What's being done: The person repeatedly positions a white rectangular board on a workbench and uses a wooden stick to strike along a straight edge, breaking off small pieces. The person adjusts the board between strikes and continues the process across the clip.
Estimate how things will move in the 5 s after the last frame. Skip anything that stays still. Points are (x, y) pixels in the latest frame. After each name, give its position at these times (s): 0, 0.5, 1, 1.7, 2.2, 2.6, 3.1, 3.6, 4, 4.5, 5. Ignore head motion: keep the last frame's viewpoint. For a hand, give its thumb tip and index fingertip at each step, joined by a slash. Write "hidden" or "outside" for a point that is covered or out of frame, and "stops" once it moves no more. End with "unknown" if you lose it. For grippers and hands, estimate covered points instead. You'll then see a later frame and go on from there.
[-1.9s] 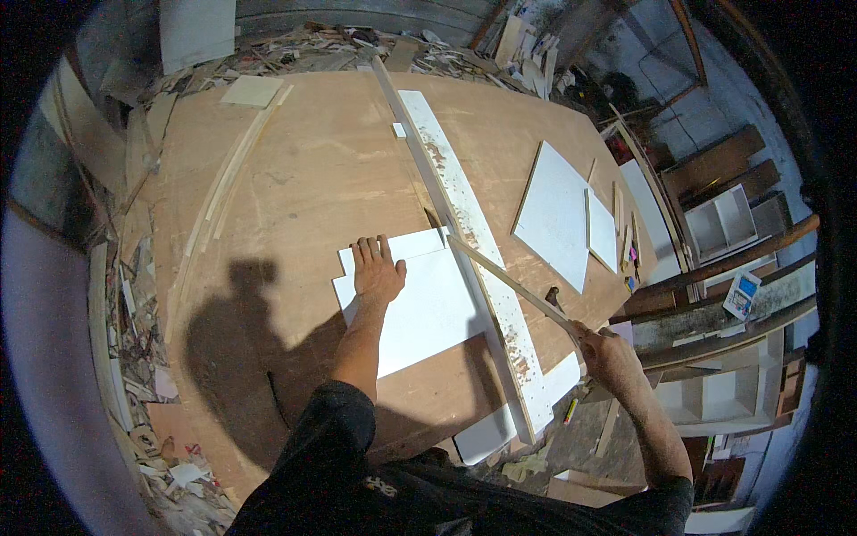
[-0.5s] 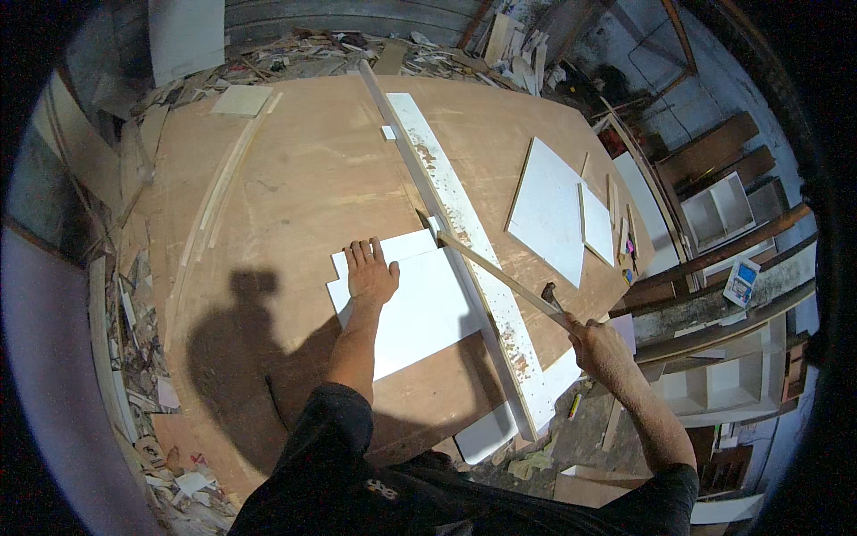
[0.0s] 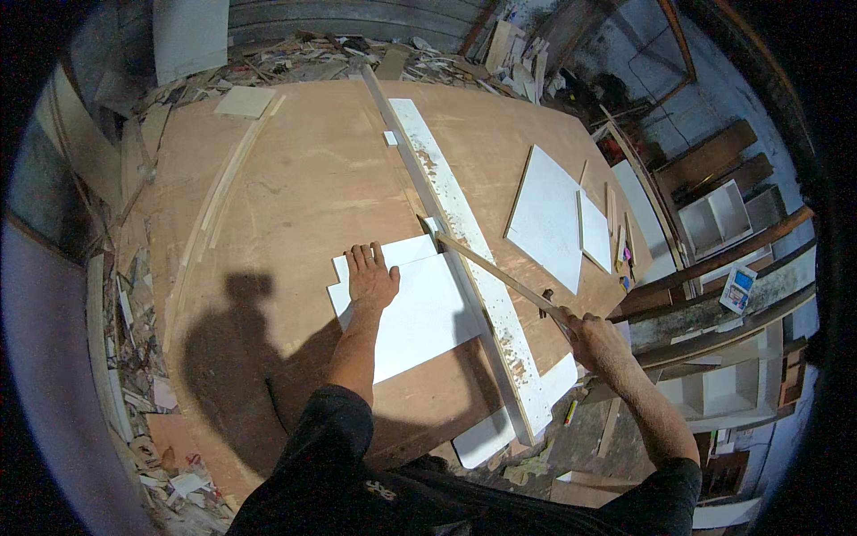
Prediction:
white rectangular board: (412, 315) (413, 316) (416, 315) (420, 325) (392, 371) (394, 375) (413, 378) (417, 372) (419, 366) (419, 367) (414, 349)
narrow white board strip: (388, 255) (389, 254) (389, 256) (395, 264) (371, 309) (372, 313) (387, 315) (405, 307) (406, 304) (410, 311) (403, 289)
long wooden stick: (510, 281) (515, 272) (512, 250) (606, 293) (540, 296) (529, 273) (558, 273) stops
small white offcut: hidden (430, 223) (427, 212) (393, 149) stops
left hand: (394, 267)/(372, 243) (397, 268)/(374, 242) (400, 267)/(376, 242) (402, 277)/(380, 251) (370, 322)/(348, 295) (366, 329)/(347, 303) (380, 328)/(363, 304) (403, 311)/(394, 291) (410, 319)/(399, 290) (410, 334)/(396, 306) (406, 315)/(390, 287)
right hand: (574, 332)/(565, 307) (578, 320)/(566, 298) (578, 294)/(567, 274) (614, 424)/(620, 401) (551, 399)/(561, 383) (540, 361)/(556, 342) (392, 444)/(400, 413) (406, 435)/(408, 410) (416, 425)/(418, 403) (422, 424)/(421, 400) (419, 406)/(414, 384)

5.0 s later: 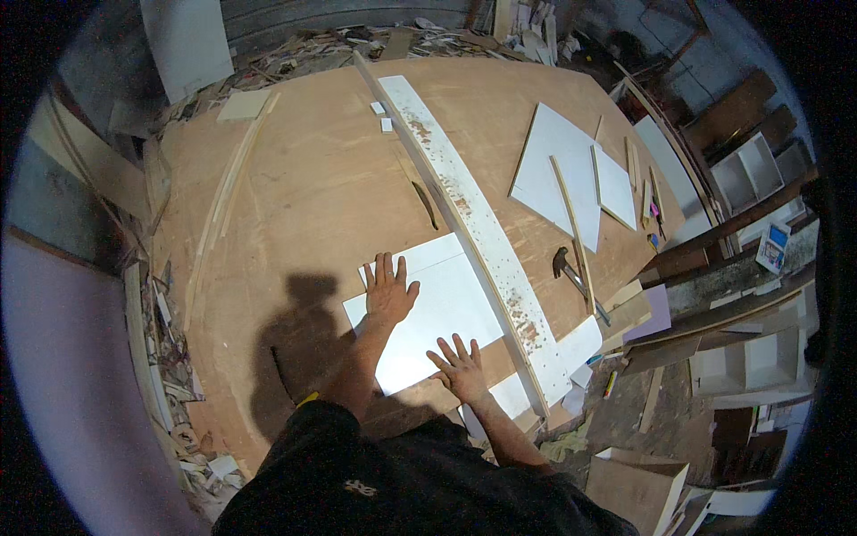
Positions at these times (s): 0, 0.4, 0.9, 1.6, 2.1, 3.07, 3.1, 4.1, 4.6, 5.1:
white rectangular board: (426, 318) (424, 310) (421, 306) (421, 303) (420, 301) (417, 294) (417, 294) (417, 289) (414, 283) (413, 280)
narrow white board strip: (411, 259) (407, 251) (405, 247) (404, 245) (403, 243) (402, 235) (401, 236) (401, 230) stops
left hand: (416, 284)/(398, 257) (414, 275)/(396, 250) (412, 271)/(394, 245) (410, 268)/(393, 244) (410, 266)/(391, 241) (408, 258)/(390, 233) (408, 258)/(390, 233) (407, 251)/(388, 227) (405, 246)/(388, 223) (399, 249)/(382, 224)
right hand: (434, 376)/(427, 353) (433, 367)/(425, 344) (430, 366)/(422, 341) (429, 363)/(421, 338) (428, 362)/(420, 336) (426, 351)/(419, 328) (426, 351)/(419, 328) (425, 344)/(418, 319) (422, 339)/(417, 313) (451, 334)/(446, 325)

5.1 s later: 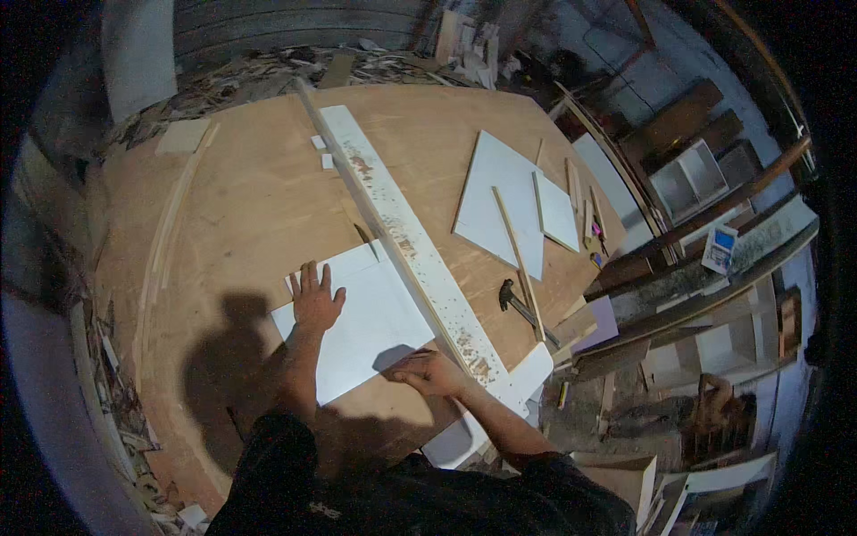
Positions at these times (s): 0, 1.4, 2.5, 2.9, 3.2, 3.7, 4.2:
long wooden stick: (520, 260) (468, 306) (455, 298) (456, 291) (453, 285) (454, 286) (458, 297)
right hand: (402, 378)/(396, 368) (566, 386)/(558, 362) (557, 348)/(535, 316) (564, 340)/(539, 305) (561, 329)/(528, 296) (564, 332)/(532, 303) (558, 345)/(533, 315)

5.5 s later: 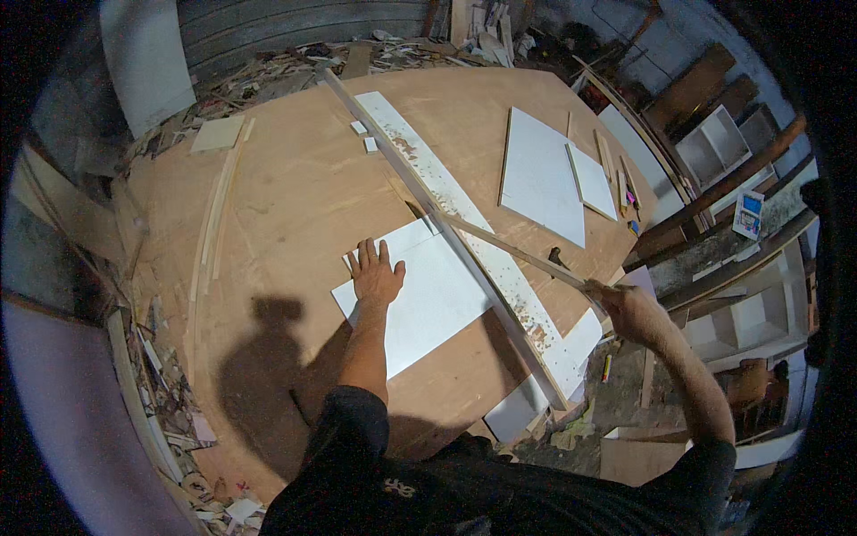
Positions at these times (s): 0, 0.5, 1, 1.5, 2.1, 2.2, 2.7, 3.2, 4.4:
long wooden stick: (521, 253) (569, 253) (535, 269) (532, 260) (534, 269) (534, 269) (534, 269) (534, 263) (511, 268)
right hand: (610, 306)/(592, 276) (596, 321)/(593, 298) (467, 372)/(473, 345) (529, 326)/(543, 312) (441, 354)/(461, 327) (442, 355)/(462, 326) (447, 354)/(456, 324) (533, 316)/(544, 308) (591, 318)/(569, 293)

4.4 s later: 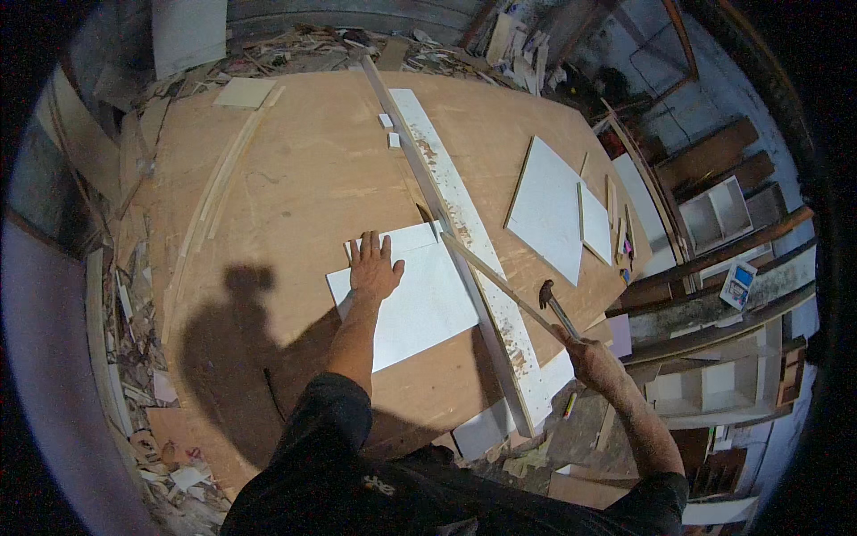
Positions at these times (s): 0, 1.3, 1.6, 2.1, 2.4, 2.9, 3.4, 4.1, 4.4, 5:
white rectangular board: (406, 301) (406, 300) (409, 301) (410, 303) (413, 301) (413, 300) (417, 302) (424, 309) (412, 329) (393, 348)
narrow white board strip: (395, 241) (395, 241) (395, 240) (394, 242) (396, 241) (395, 242) (397, 241) (402, 245) (393, 263) (376, 280)
long wooden stick: (509, 291) (513, 277) (511, 263) (510, 251) (514, 247) (510, 233) (532, 84) outside outside (596, 324)
small white offcut: hidden hidden hidden (429, 214) (424, 213) (421, 208) (420, 308) stops
left hand: (401, 262)/(384, 236) (401, 262)/(383, 236) (401, 262)/(385, 236) (403, 261)/(386, 236) (405, 261)/(387, 236) (406, 261)/(388, 236) (406, 261)/(384, 233) (398, 263)/(391, 237) (388, 287)/(382, 260) (361, 305)/(358, 277)
right hand: (574, 353)/(559, 325) (585, 326)/(566, 296) (586, 310)/(563, 282) (583, 290)/(558, 262) (586, 285)/(557, 254) (583, 265)/(558, 241) (638, 145)/(596, 112) (699, 427)/(681, 316) unknown

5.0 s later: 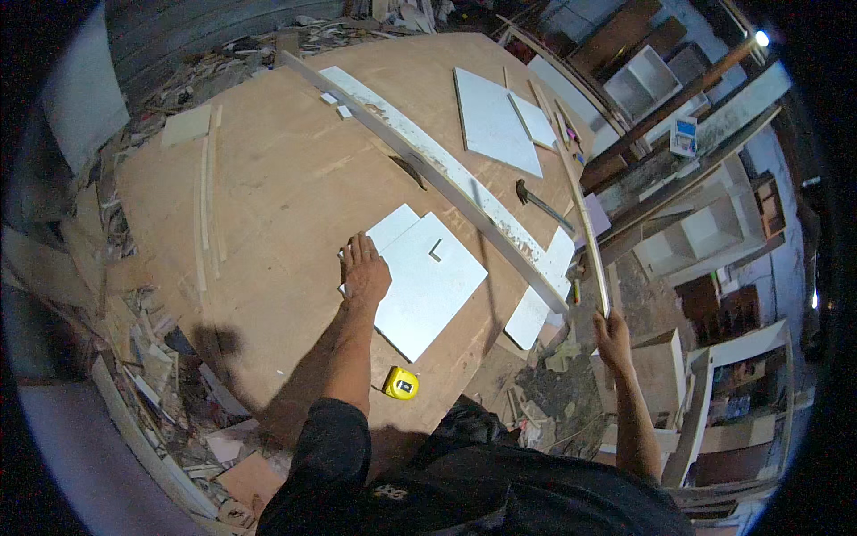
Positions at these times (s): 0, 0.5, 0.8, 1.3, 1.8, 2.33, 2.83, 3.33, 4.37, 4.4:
white rectangular board: (423, 284) (405, 289) (400, 294) (406, 289) (409, 286) (443, 277) (441, 279) (442, 278) (426, 260) (426, 260)
narrow white board strip: (383, 233) (369, 235) (365, 238) (391, 221) (374, 233) (406, 231) (408, 226) (413, 229) (399, 212) (399, 211)
long wooden stick: (577, 194) (510, 188) (512, 198) stops
small white offcut: (438, 249) (438, 249) (406, 224) (357, 185) (345, 142) stops
left hand: (379, 260)/(365, 238) (355, 267)/(345, 244) (352, 271)/(341, 248) (365, 267)/(354, 246) (360, 256)/(348, 237) (399, 245)/(386, 233) (404, 246)/(389, 232) (412, 250)/(395, 232) (402, 228)/(383, 213) (402, 228)/(383, 213)
right hand: (596, 314)/(598, 318) (514, 250)/(515, 231) (433, 272)/(420, 257) (350, 219)/(342, 190) (460, 343)/(468, 314) (478, 323)/(476, 299) (476, 314)/(480, 285) (471, 329)/(463, 304) (455, 306)/(440, 287) (454, 306)/(440, 287)

